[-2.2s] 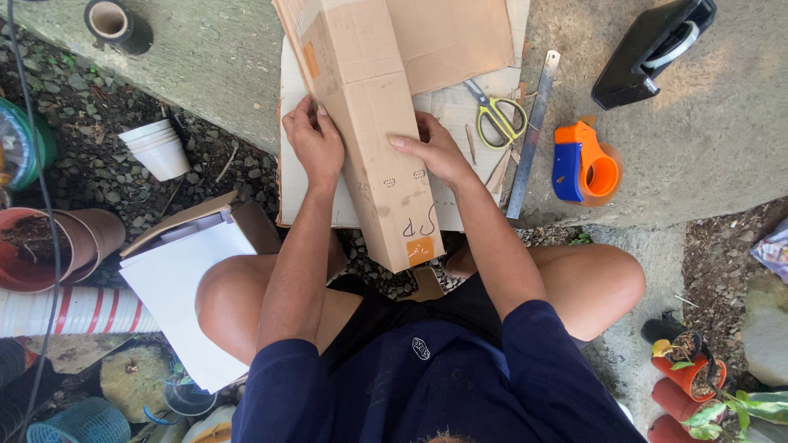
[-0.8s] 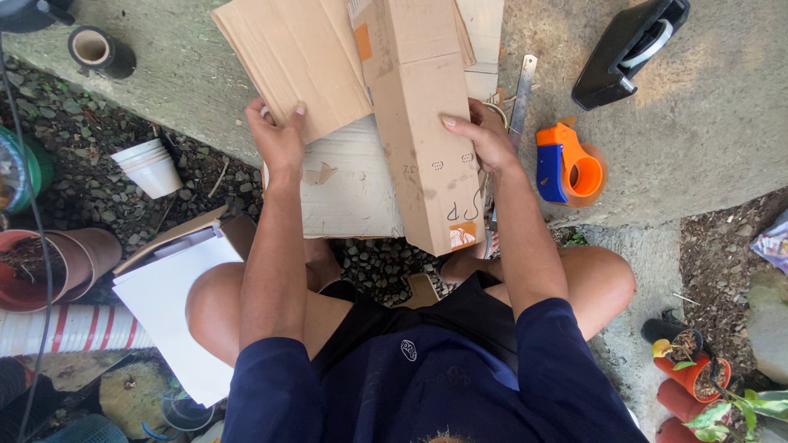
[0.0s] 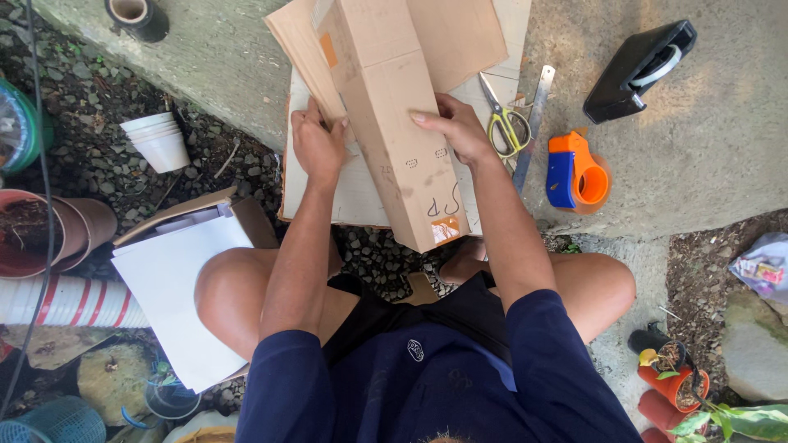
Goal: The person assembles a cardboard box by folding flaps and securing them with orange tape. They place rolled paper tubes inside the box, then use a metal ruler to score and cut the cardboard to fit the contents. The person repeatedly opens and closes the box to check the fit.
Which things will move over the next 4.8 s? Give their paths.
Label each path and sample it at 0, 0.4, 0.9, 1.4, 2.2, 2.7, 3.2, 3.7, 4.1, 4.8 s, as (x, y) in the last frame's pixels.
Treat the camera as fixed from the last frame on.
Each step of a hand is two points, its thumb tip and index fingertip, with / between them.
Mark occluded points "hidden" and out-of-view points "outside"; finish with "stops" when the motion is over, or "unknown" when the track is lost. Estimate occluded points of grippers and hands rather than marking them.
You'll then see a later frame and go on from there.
long folded cardboard box: (396, 108) (379, 105) (372, 111) (371, 111) (370, 118) (377, 125) (396, 122) (394, 121) (400, 127) (396, 127)
large creased cardboard sheet: (431, 31) (425, 29) (421, 37) (421, 38) (430, 55) (438, 67) (336, 97) (335, 98) (339, 98) (445, 66)
left hand: (346, 118)/(319, 93) (336, 119)/(306, 82) (326, 113)/(308, 83) (326, 110)/(307, 86) (325, 118)/(308, 85) (335, 146)/(315, 95) (345, 124)/(322, 94) (367, 147)/(352, 121) (365, 141)/(354, 121) (361, 135)/(351, 114)
right hand: (414, 115)/(419, 92) (397, 103)/(404, 81) (388, 103)/(389, 86) (387, 121)/(418, 87) (380, 178)/(410, 107) (389, 185)/(417, 114) (399, 166)/(431, 94) (399, 165)/(428, 94) (408, 181)/(438, 110) (404, 185)/(432, 115)

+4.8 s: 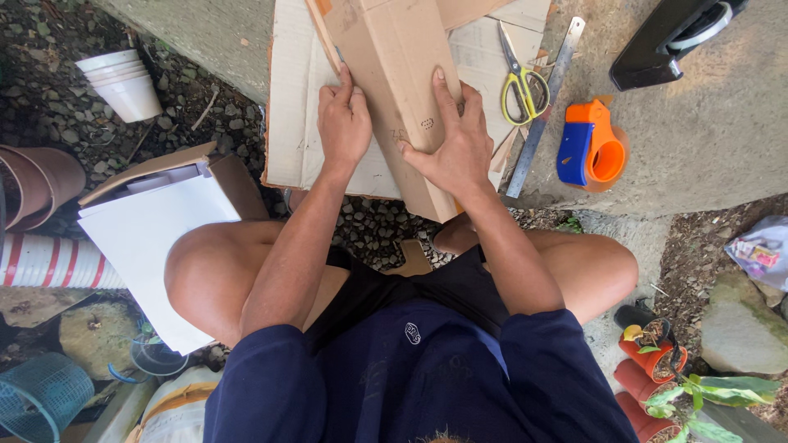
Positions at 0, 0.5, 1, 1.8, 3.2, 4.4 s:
long folded cardboard box: (398, 84) (397, 85) (394, 83) (388, 82) (389, 61) (382, 62)
large creased cardboard sheet: (458, 10) (459, 12) (453, 10) (457, 0) outside outside
left hand: (358, 90)/(346, 64) (360, 95)/(335, 65) (350, 88)/(332, 52) (347, 88)/(330, 54) (390, 91)/(382, 32) (391, 88)/(372, 32)
right hand: (404, 152)/(441, 72) (403, 155)/(441, 76) (398, 156)/(435, 78) (396, 159)/(433, 82) (370, 171)/(416, 88) (504, 152)/(526, 149)

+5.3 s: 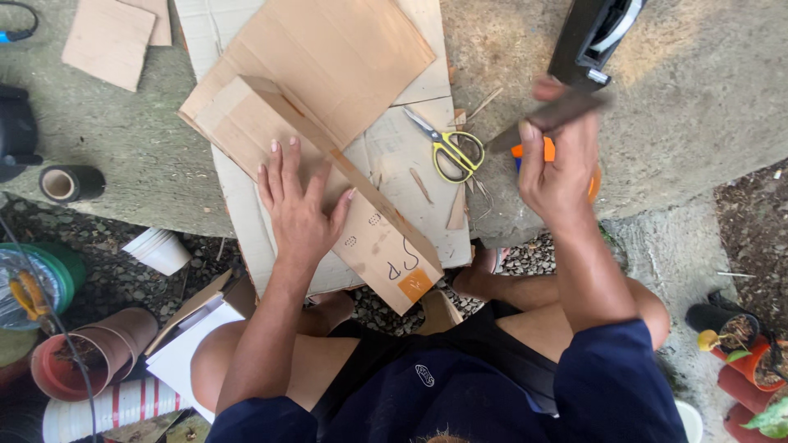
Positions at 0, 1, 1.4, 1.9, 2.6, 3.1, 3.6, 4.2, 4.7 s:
metal ruler: (542, 119) (269, 64) (316, 119) (295, 103) (296, 107) (327, 135) (347, 155) (352, 169) (335, 122)
left hand: (349, 193)/(327, 161) (351, 199)/(300, 154) stops
right hand: (520, 124)/(527, 122) (314, 107)/(291, 68) (349, 163)/(331, 118) (325, 151)/(312, 109) (331, 155)/(317, 115) (363, 192)/(346, 143) (383, 202)/(364, 157) (385, 205)/(366, 165) (372, 173)/(354, 124)

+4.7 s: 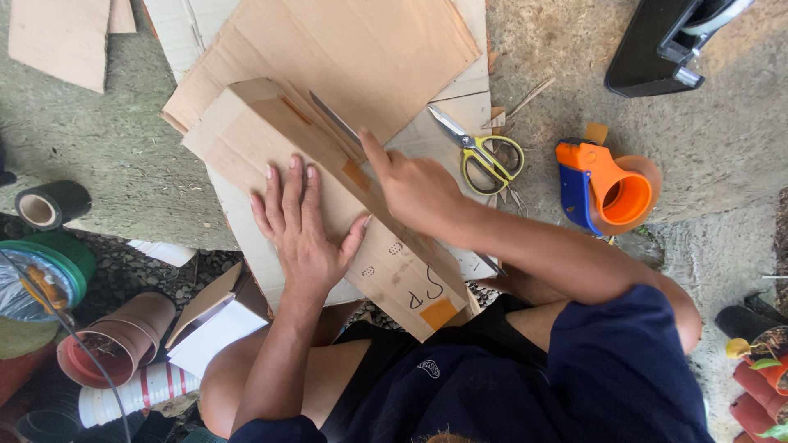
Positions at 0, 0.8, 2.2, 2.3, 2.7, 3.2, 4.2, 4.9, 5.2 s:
long folded cardboard box: (330, 207) (328, 209) (350, 192) (347, 190) (330, 199) (329, 206) (329, 211) stops
large creased cardboard sheet: (332, 59) (332, 59) (368, 74) (362, 74) (330, 57) stops
metal ruler: (347, 129) (307, 133) (308, 192) (309, 187) (342, 164) (360, 92) (223, 45) (297, 104) (299, 124)
left hand: (368, 215)/(308, 168) (374, 213)/(315, 167) (316, 228)/(301, 201) (314, 227)/(299, 200) (318, 230)/(255, 203) (344, 209)/(308, 170) (352, 211)/(316, 171) stops
right hand: (390, 184)/(370, 127) (369, 157)/(376, 91) (379, 139)/(381, 79) (378, 140)/(381, 81) (363, 151)/(371, 94) (353, 124)/(349, 86) (299, 92)/(290, 67) (350, 140)/(341, 110) (343, 143)/(336, 116)

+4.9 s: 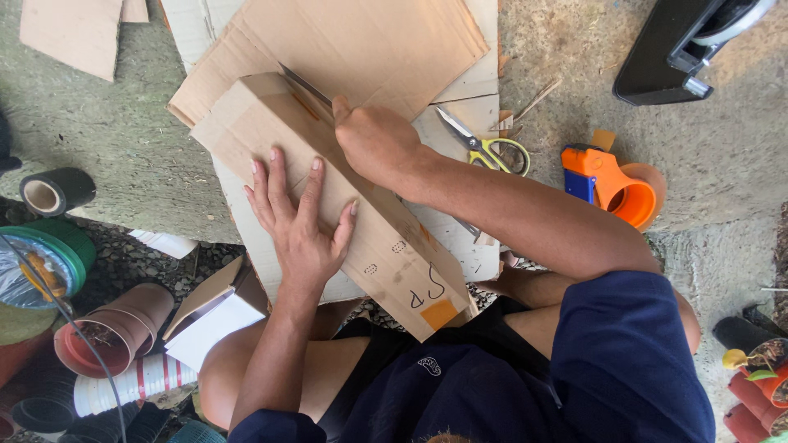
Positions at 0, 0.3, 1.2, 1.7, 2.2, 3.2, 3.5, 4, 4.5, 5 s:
long folded cardboard box: (335, 207) (338, 208) (334, 204) (337, 202) (336, 201) (338, 197) (339, 199) (345, 208) (344, 193) (349, 189)
large creased cardboard sheet: (339, 49) (339, 49) (339, 49) (339, 49) (339, 49) (333, 50) (315, 54) (259, 88) (278, 84) (297, 60)
metal ruler: (318, 95) (319, 114) (383, 205) (441, 240) (552, 331) stops
left hand: (356, 205)/(321, 163) (354, 203)/(321, 162) (353, 196)/(320, 155) (349, 195)/(318, 156) (322, 185)/(224, 170) (325, 182)/(236, 164) (326, 181)/(237, 163) (328, 184)/(238, 163) (313, 175)/(265, 182) (300, 173)/(291, 161)
right hand: (357, 137)/(349, 107) (350, 139)/(344, 112) (401, 199)/(394, 162) (438, 221)/(434, 198) (400, 155)/(419, 128) (365, 127)/(357, 117) (359, 138)/(348, 124) (339, 178)/(340, 122) (335, 164)/(336, 115) (347, 151)/(350, 135)

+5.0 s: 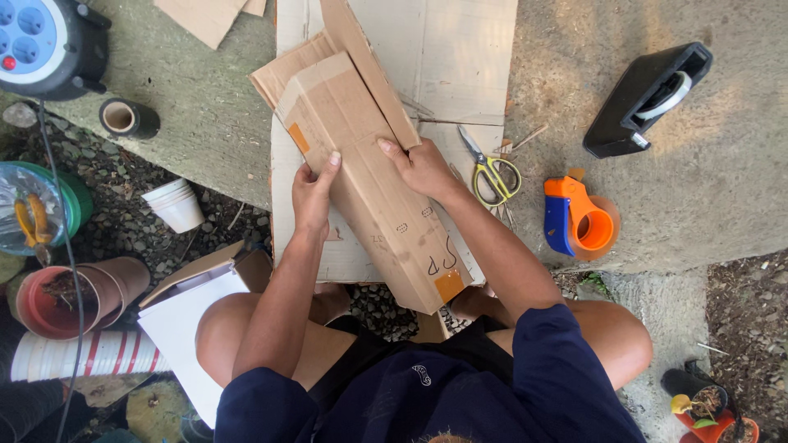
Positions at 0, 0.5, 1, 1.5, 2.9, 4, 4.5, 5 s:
long folded cardboard box: (372, 182) (364, 180) (344, 183) (343, 181) (329, 168) stops
large creased cardboard sheet: (363, 68) (384, 56) (377, 76) (390, 82) (386, 90) (383, 80) (379, 74) (386, 79)
metal ruler: (556, 214) (556, 214) (556, 214) (556, 214) (537, 187) (528, 152) (488, 66) (464, 65)
left hand: (337, 157)/(323, 156) (360, 168)/(292, 145) (362, 158)/(266, 124) (359, 149)/(272, 116) (333, 151)/(288, 118) (328, 154)/(286, 120) (331, 162)/(285, 127) (336, 158)/(292, 125)
right hand: (383, 143)/(383, 139) (388, 125)/(381, 124) (372, 123)/(354, 131) (378, 152)/(379, 155) (467, 218)/(482, 205) (458, 218)/(459, 212) (411, 184)/(412, 129) (379, 176)/(382, 124)

